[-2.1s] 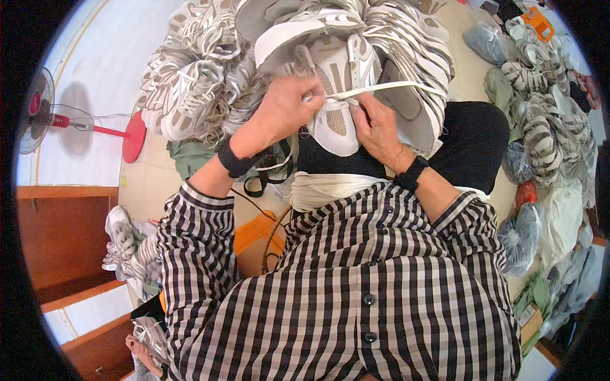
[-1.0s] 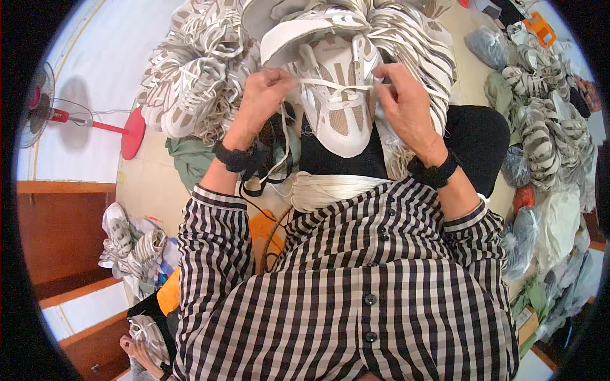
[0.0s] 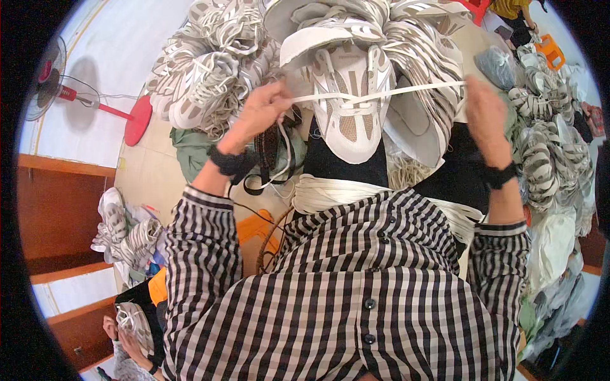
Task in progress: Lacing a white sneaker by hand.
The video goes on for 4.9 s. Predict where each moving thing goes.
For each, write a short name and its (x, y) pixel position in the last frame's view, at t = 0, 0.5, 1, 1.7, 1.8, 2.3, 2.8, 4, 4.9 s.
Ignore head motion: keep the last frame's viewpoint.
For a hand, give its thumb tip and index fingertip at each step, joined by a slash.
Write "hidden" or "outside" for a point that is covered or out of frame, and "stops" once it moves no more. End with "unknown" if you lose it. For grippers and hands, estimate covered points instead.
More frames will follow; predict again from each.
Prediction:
white flat shoelace: (355, 100) (350, 99) (354, 105) (354, 115) (353, 117) (349, 98) (351, 100) (355, 102) (348, 110)
left hand: (291, 102)/(290, 103) (178, 121)/(174, 107) (108, 172)/(107, 175) (98, 217)/(98, 221) (98, 219)/(99, 222) (100, 190)/(100, 186) (319, 98)/(321, 91) (329, 99)/(340, 90) (322, 107)/(339, 94)
right hand: (471, 91)/(468, 79) (578, 162)/(581, 153) (597, 212)/(598, 206) unknown

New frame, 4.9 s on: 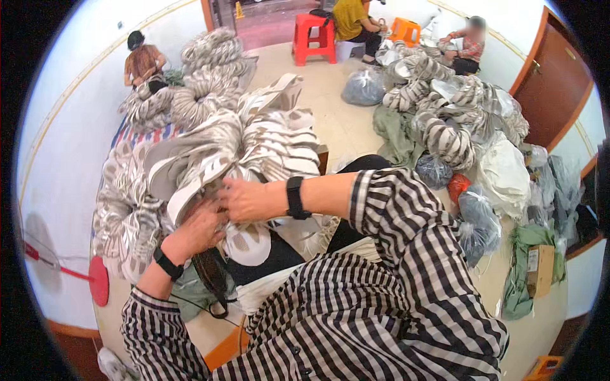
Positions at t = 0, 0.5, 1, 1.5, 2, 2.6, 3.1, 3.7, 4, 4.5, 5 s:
white flat shoelace: (240, 225) (241, 218) (238, 224) (226, 222) (244, 220) (227, 237) (253, 210) (245, 205) (244, 209) (235, 217) (237, 217)
left hand: (221, 233)/(228, 217) (218, 231)/(218, 227) (219, 223)/(216, 220) (214, 220)/(210, 217) (308, 305)/(317, 297) (441, 351)/(440, 335) (239, 210)/(236, 200) (233, 213)/(232, 212) (227, 205)/(226, 205) (217, 210)/(219, 208) (220, 212)/(225, 209)
right hand: (242, 214)/(240, 208) (241, 206)/(239, 202) (234, 215)/(232, 210) (232, 213)/(230, 206) (209, 291)/(198, 281) (261, 217)/(254, 211) (287, 237)/(289, 233) (338, 123)/(339, 121) (281, 202)/(273, 194) (255, 214)/(254, 208) (252, 217)/(255, 216)

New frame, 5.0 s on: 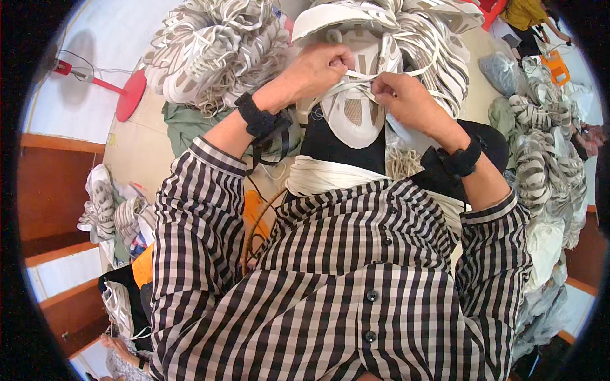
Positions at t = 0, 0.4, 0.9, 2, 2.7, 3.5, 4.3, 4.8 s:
white flat shoelace: (356, 83) (357, 82) (360, 83) (360, 82) (353, 77) (347, 76) (356, 78) (368, 79)
left hand: (341, 66)/(346, 67) (342, 66)/(347, 66) (342, 69)/(349, 68) (340, 72)/(348, 68) (234, 67)/(241, 60) (115, 82)/(119, 77) (251, 96)/(252, 91) (349, 81)/(347, 76)
right hand: (376, 94)/(376, 95) (378, 102)/(382, 104) (412, 81)/(411, 76) (501, 123)/(505, 124) (433, 93)/(418, 107) (384, 72)/(375, 96) (393, 82)/(396, 77) (399, 72)/(399, 67)

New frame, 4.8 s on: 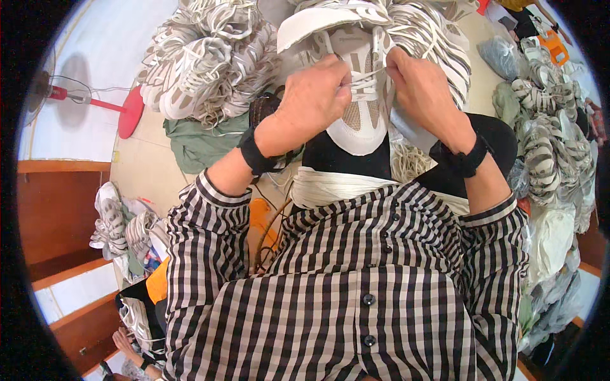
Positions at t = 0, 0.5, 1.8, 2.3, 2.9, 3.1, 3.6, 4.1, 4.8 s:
left hand: (344, 86)/(341, 80) (351, 86)/(352, 80) (340, 83)/(346, 69) (327, 86)/(324, 77) (323, 84)/(318, 75) (302, 93)/(298, 87) (141, 124)/(141, 129) (94, 173)/(95, 179) (102, 196)/(102, 197)
right hand: (396, 70)/(395, 65) (401, 84)/(397, 75) (563, 72)/(563, 66) (452, 56)/(446, 39) (437, 78)/(434, 70) (500, 77)/(496, 63) (580, 165)/(583, 155) (590, 206)/(593, 199) (393, 61)/(389, 63)

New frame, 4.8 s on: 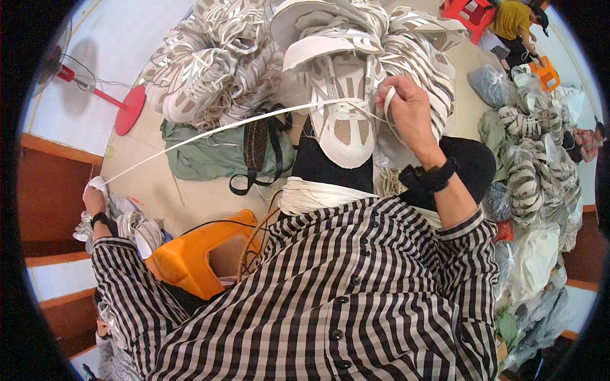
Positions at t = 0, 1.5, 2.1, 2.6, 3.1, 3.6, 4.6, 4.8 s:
left hand: (94, 186)/(94, 187) (326, 96)/(333, 85) (318, 99)/(338, 86) (329, 102)/(337, 96) (316, 99)/(324, 99) (337, 94)/(330, 93) (398, 270)/(403, 262) (423, 352)/(435, 342)
right hand: (382, 86)/(378, 88) (382, 97)/(376, 92) (400, 96)/(388, 83) (367, 99)/(364, 95) (367, 95)/(370, 93) (357, 100)/(358, 97) (240, 196)/(231, 184) (365, 122)/(356, 107)

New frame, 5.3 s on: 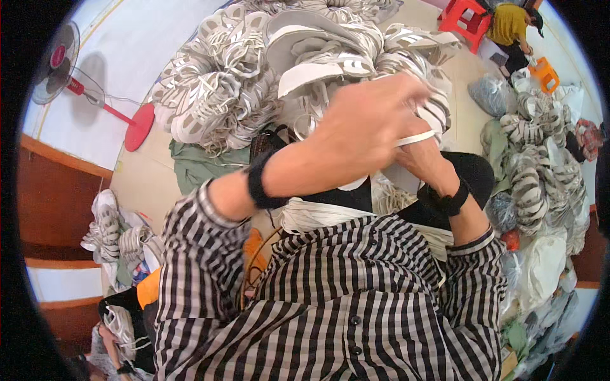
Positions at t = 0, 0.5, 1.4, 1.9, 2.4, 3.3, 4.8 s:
white flat shoelace: (408, 140) (349, 129) (345, 124) (345, 121) (341, 124) stops
white and beige sneaker upper: (334, 129) (345, 137) (343, 137) (344, 138) (342, 138) (340, 137) (335, 136)
left hand: (410, 113)/(424, 93) (333, 126)/(335, 115) (322, 115)/(324, 112) (319, 111)/(321, 108) (312, 116)/(307, 115) (280, 125)/(276, 125) (155, 123)/(153, 125)
right hand: (383, 138)/(379, 122) (409, 148)/(382, 110) (379, 138)/(382, 140) (446, 58)/(446, 45) (374, 147)/(377, 144) (424, 118)/(426, 112) (365, 115)/(362, 120)

